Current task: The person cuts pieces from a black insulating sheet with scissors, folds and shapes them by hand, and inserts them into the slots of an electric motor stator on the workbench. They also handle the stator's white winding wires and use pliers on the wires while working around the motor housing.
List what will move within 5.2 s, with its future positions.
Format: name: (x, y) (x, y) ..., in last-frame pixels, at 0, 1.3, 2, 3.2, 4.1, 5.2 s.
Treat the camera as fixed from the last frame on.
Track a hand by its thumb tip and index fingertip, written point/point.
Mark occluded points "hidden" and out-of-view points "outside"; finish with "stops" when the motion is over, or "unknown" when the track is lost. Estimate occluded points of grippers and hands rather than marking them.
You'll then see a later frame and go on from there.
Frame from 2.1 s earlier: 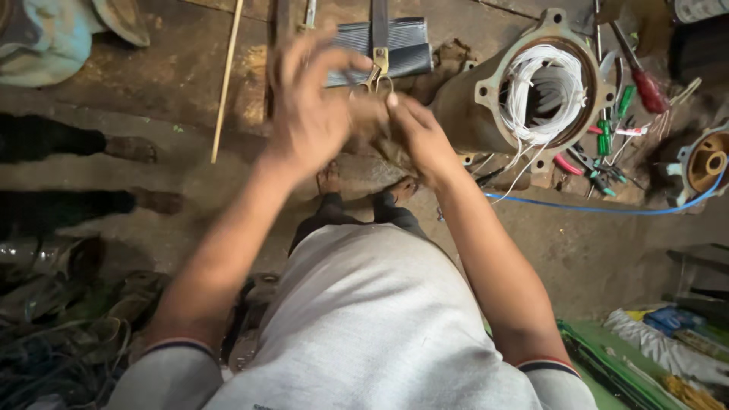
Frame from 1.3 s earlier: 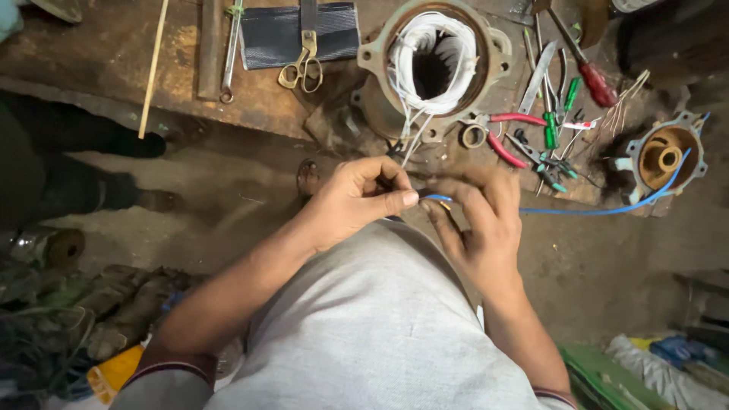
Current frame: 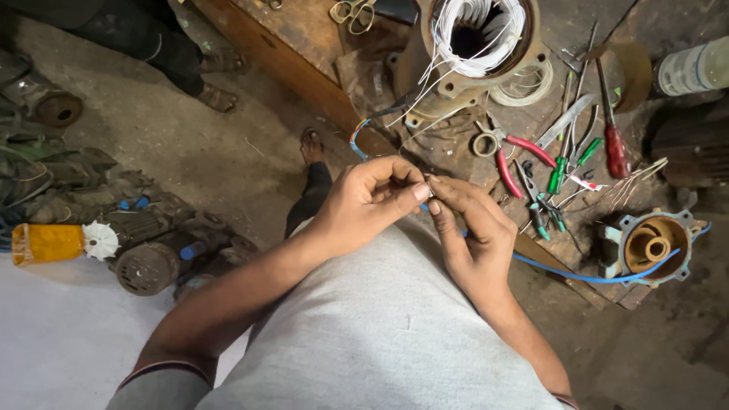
blue electrical cable: (519, 259) (457, 223) (452, 251) (442, 240) (451, 236) (483, 263)
black insulating strip with clear backing: (431, 188) (447, 206) (449, 227) (445, 215) (488, 204) (454, 207)
white stator lead wire: (431, 125) (431, 125) (431, 125) (431, 125) (431, 125) (522, 133)
left hand: (420, 192)/(422, 189) (430, 208)/(427, 200) (437, 240)/(439, 227) (434, 231)/(437, 217) (383, 152)/(374, 118) (412, 184)/(422, 171)
right hand: (434, 204)/(435, 184) (463, 217)/(470, 202) (452, 225)/(451, 216) (451, 225)/(454, 209) (511, 207)/(527, 182) (458, 195)/(459, 184)

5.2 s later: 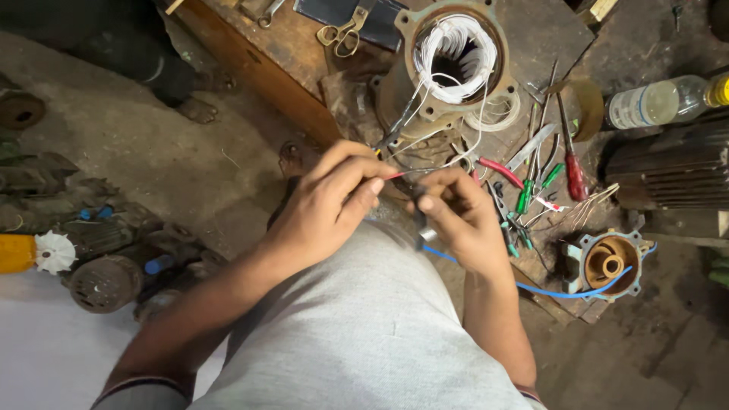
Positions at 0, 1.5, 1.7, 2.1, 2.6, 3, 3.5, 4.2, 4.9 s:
blue electrical cable: (439, 253) (437, 270) (442, 269) (440, 265) (448, 265) (445, 263) (434, 258) (442, 259) (445, 259)
black insulating strip with clear backing: (420, 211) (431, 222) (404, 146) (402, 144) (415, 227) (420, 149) (400, 186) (386, 153) (408, 218)
white stator lead wire: (476, 137) (450, 140) (464, 120) (466, 117) (455, 135) (467, 117) (452, 129) (463, 111) (459, 133)
left hand: (377, 182)/(387, 171) (384, 198)/(390, 187) (392, 204)/(394, 191) (403, 197)/(403, 181) (393, 194)/(392, 185) (403, 201)/(409, 172) (385, 187)/(391, 174) (400, 191)/(399, 176) (386, 198)/(405, 180)
right hand: (423, 199)/(425, 190) (425, 183)/(424, 184) (409, 160)/(421, 156) (417, 156)/(422, 143) (410, 190)/(413, 198) (406, 153)/(416, 142) (412, 186)/(409, 193) (423, 167)/(424, 153) (419, 183)/(417, 183)

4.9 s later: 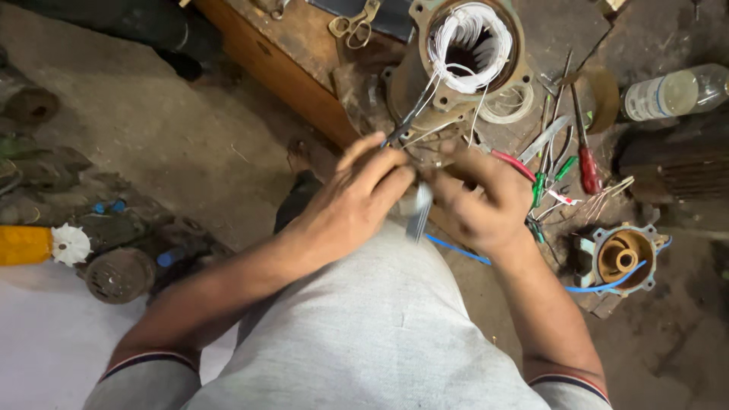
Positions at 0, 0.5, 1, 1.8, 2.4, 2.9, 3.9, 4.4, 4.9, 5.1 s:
blue electrical cable: (458, 249) (459, 253) (475, 262) (459, 255) (468, 256) (460, 254) (469, 249) stops
black insulating strip with clear backing: (420, 207) (414, 141) (412, 230) (420, 207) (422, 134) (411, 206) (417, 193) (412, 142) (441, 169) (404, 132)
white stator lead wire: (475, 120) (481, 102) (467, 133) (471, 122) (490, 105) (468, 128) (480, 116) (482, 97) (479, 100) (484, 95)
left hand: (398, 187)/(417, 169) (411, 181)/(419, 164) (404, 185)/(408, 173) (408, 192)/(410, 175) (418, 188)/(422, 156) (402, 183)/(409, 167) (407, 182)/(413, 157) (413, 178)/(413, 162) (403, 183)/(406, 172) (407, 184)/(405, 167)
right hand: (432, 172)/(430, 171) (436, 147)/(438, 135) (421, 194)/(422, 204) (424, 184)/(426, 169) (415, 141)/(435, 132) (425, 184)/(421, 195) (441, 168)/(431, 160) (434, 152)/(438, 136) (445, 162)/(446, 156) (412, 134)/(427, 128)

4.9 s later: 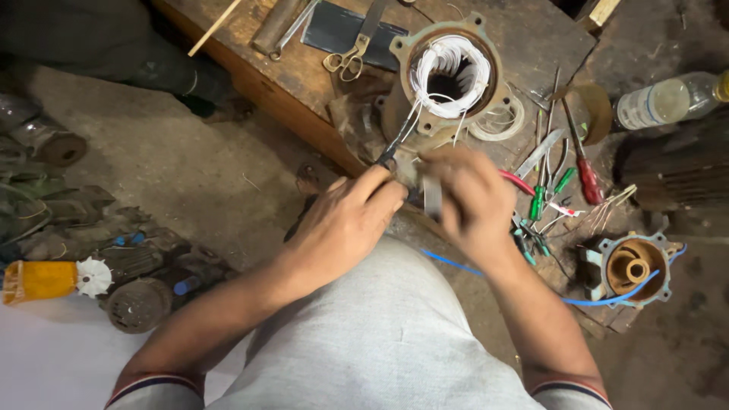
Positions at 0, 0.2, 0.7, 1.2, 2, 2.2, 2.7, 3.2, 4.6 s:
blue electrical cable: (453, 263) (455, 264) (443, 262) (452, 263) (445, 260) (449, 263) (438, 263) (446, 263) (437, 255)
black insulating strip with clear backing: (428, 194) (394, 160) (394, 215) (393, 156) (413, 197) (388, 162) (391, 202) (395, 167) (401, 203)
white stator lead wire: (458, 130) (462, 125) (443, 146) (458, 119) (448, 133) (451, 126) (437, 145) (453, 127) (439, 136)
left hand: (394, 208)/(396, 198) (398, 209)/(395, 193) (386, 200)/(388, 186) (393, 206)/(388, 188) (384, 205)/(385, 194) (382, 210)/(383, 192) (383, 204)/(391, 189) stops
right hand: (433, 187)/(432, 182) (402, 161)/(415, 155) (405, 203)/(404, 210) (393, 153)/(410, 146) (430, 184)/(422, 175) (393, 159)/(403, 154) (405, 201)/(404, 200) (406, 161)/(402, 147) (410, 198)/(407, 177)

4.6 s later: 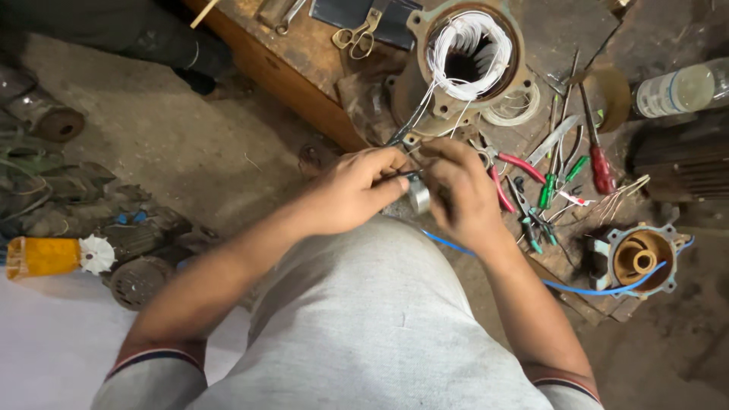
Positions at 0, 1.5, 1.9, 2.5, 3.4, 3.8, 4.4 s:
blue electrical cable: (451, 245) (517, 273) (444, 246) (463, 253) (469, 250) (471, 251) (465, 246)
black insulating strip with clear backing: (416, 190) (426, 218) (417, 176) (400, 148) (409, 140) (409, 139) (409, 147)
white stator lead wire: (459, 121) (448, 145) (440, 133) (463, 103) (476, 103) (473, 105) hidden
left hand: (406, 185)/(405, 172) (416, 190)/(413, 178) (394, 177)/(400, 166) (393, 179)/(391, 163) (400, 173)/(402, 162) (410, 171)/(413, 154) (397, 171)/(400, 160)
right hand: (425, 185)/(424, 163) (427, 222)/(432, 222) (423, 196)/(437, 176) (402, 138)/(411, 128) (421, 142)/(426, 135) (420, 147)/(429, 136) (422, 148)/(430, 140)

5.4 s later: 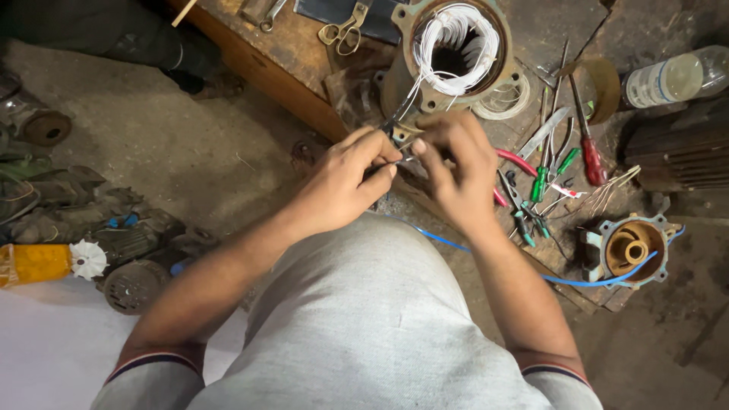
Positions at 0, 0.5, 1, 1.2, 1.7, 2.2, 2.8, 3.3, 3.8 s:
black insulating strip with clear backing: (393, 163) (384, 165) (385, 159) (398, 142) (402, 160) (401, 158) (379, 171) (398, 159) (400, 157)
white stator lead wire: (449, 105) (448, 104) (451, 104) (458, 99) (441, 117) (439, 116) (427, 132) (437, 113) (439, 113)
left hand: (392, 172)/(392, 158) (400, 166)/(393, 155) (391, 165)/(393, 152) (394, 168)/(399, 154) (395, 155)/(395, 160) (393, 168)/(397, 161) (389, 170)/(390, 161) (391, 162)/(393, 153) (393, 163)/(398, 153)
right hand: (416, 146)/(425, 142) (426, 152)/(423, 136) (418, 152)/(420, 147) (413, 141)/(415, 129) (416, 169)/(419, 154) (399, 170)/(411, 159) (443, 132)/(453, 127) (425, 161)/(423, 153) (410, 172)/(409, 158)

